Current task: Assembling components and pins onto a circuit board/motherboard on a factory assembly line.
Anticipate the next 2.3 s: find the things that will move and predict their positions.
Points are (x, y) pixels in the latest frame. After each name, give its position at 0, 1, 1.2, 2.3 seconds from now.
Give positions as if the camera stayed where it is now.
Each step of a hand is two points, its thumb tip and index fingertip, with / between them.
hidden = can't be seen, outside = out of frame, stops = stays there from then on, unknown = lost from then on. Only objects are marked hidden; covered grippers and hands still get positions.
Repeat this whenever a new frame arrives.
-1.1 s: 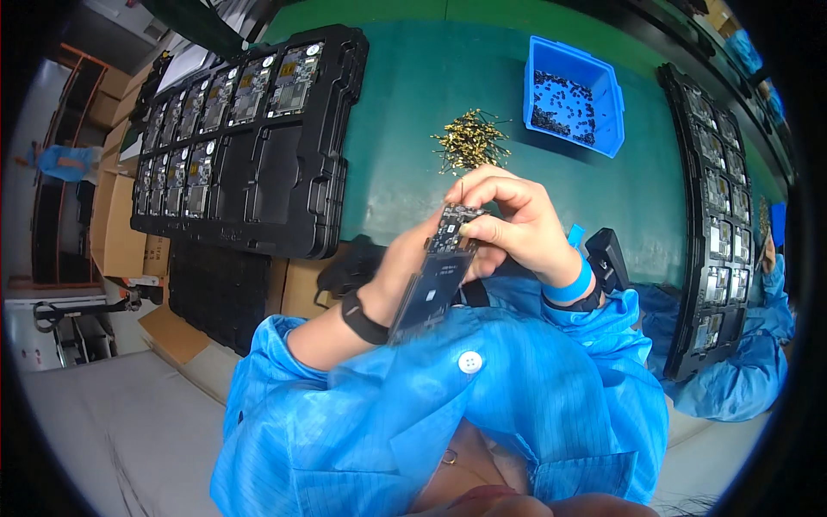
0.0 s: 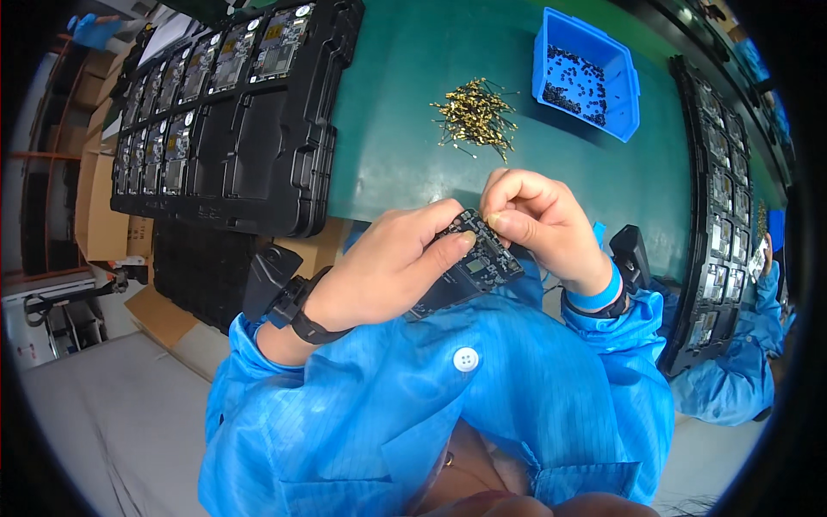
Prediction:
black circuit board: (470, 265) (472, 269) (472, 271) (492, 259)
left hand: (469, 241)/(442, 243) (473, 243)/(448, 247) (474, 245)/(449, 248) (480, 278)/(470, 265)
right hand: (493, 221)/(486, 218) (497, 234)/(491, 237) (493, 244)/(495, 239) (525, 280)/(514, 255)

